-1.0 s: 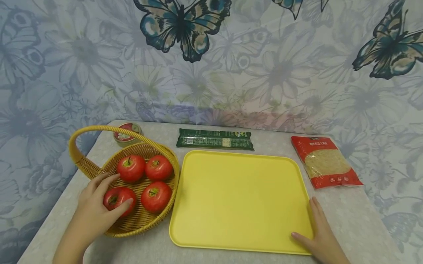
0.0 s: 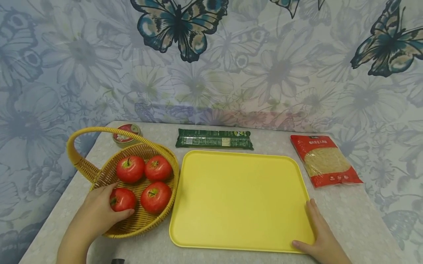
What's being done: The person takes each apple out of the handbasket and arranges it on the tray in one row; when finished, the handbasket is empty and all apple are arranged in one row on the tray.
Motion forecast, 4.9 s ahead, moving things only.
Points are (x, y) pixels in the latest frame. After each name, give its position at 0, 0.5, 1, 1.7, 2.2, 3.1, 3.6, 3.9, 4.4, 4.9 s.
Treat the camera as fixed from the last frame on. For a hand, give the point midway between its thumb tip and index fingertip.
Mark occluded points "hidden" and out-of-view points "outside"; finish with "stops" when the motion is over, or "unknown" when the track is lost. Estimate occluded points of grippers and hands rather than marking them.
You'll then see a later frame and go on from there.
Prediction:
red apple: (121, 202) (121, 202) (121, 198) (119, 198) (133, 205) (199, 205) (212, 192) (212, 183) (208, 175) (206, 173)
left hand: (121, 197) (121, 201) (120, 198) (123, 193) (141, 199) (202, 203) (213, 187) (210, 177) (206, 170) (202, 168)

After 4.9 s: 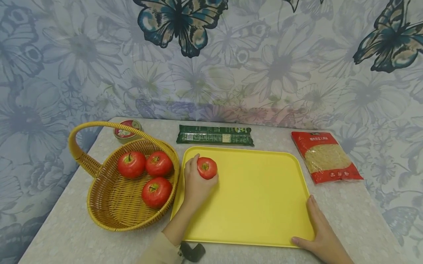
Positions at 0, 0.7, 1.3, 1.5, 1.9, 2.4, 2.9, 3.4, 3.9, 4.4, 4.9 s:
left hand: (202, 164) (201, 163) (201, 163) (201, 162) (205, 162) (214, 164) (202, 191) (151, 185) (153, 184) (156, 189) (157, 190)

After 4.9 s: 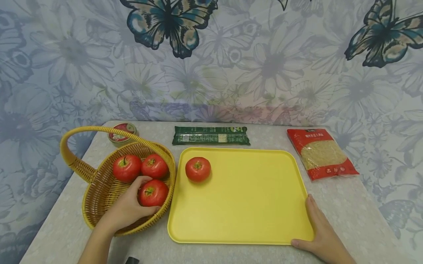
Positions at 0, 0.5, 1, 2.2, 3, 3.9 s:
red apple: (153, 194) (153, 195) (142, 193) (207, 211) (229, 176) (231, 163)
left hand: (152, 193) (153, 192) (144, 187) (210, 209) (230, 174) (231, 161)

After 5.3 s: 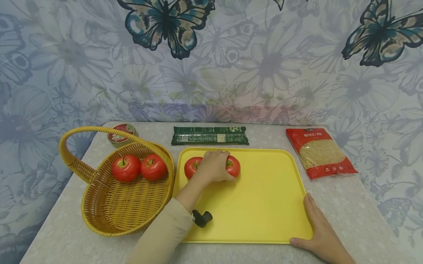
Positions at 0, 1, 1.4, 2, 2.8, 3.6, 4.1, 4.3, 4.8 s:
red apple: (126, 168) (126, 168) (126, 168) (126, 168) (127, 167) (127, 175) (128, 179) stops
left hand: (228, 165) (235, 178) (208, 206) (129, 167) (124, 164) (124, 170) (126, 174) stops

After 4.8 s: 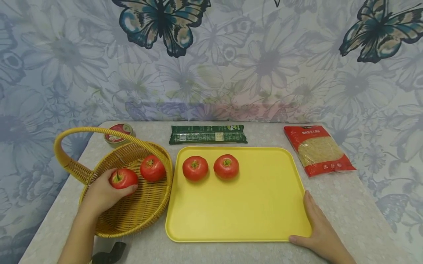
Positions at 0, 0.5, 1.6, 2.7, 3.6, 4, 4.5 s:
red apple: (124, 181) (114, 186) (173, 213) (241, 160) (263, 166) stops
left hand: (122, 177) (114, 180) (181, 208) (242, 159) (262, 166) stops

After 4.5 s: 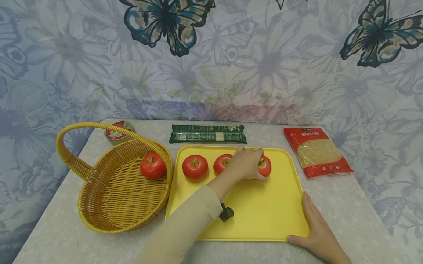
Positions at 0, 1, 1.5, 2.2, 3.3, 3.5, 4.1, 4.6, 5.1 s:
left hand: (260, 166) (256, 169) (256, 167) (264, 164) (174, 198) (148, 183) (139, 157) (148, 160) (152, 165)

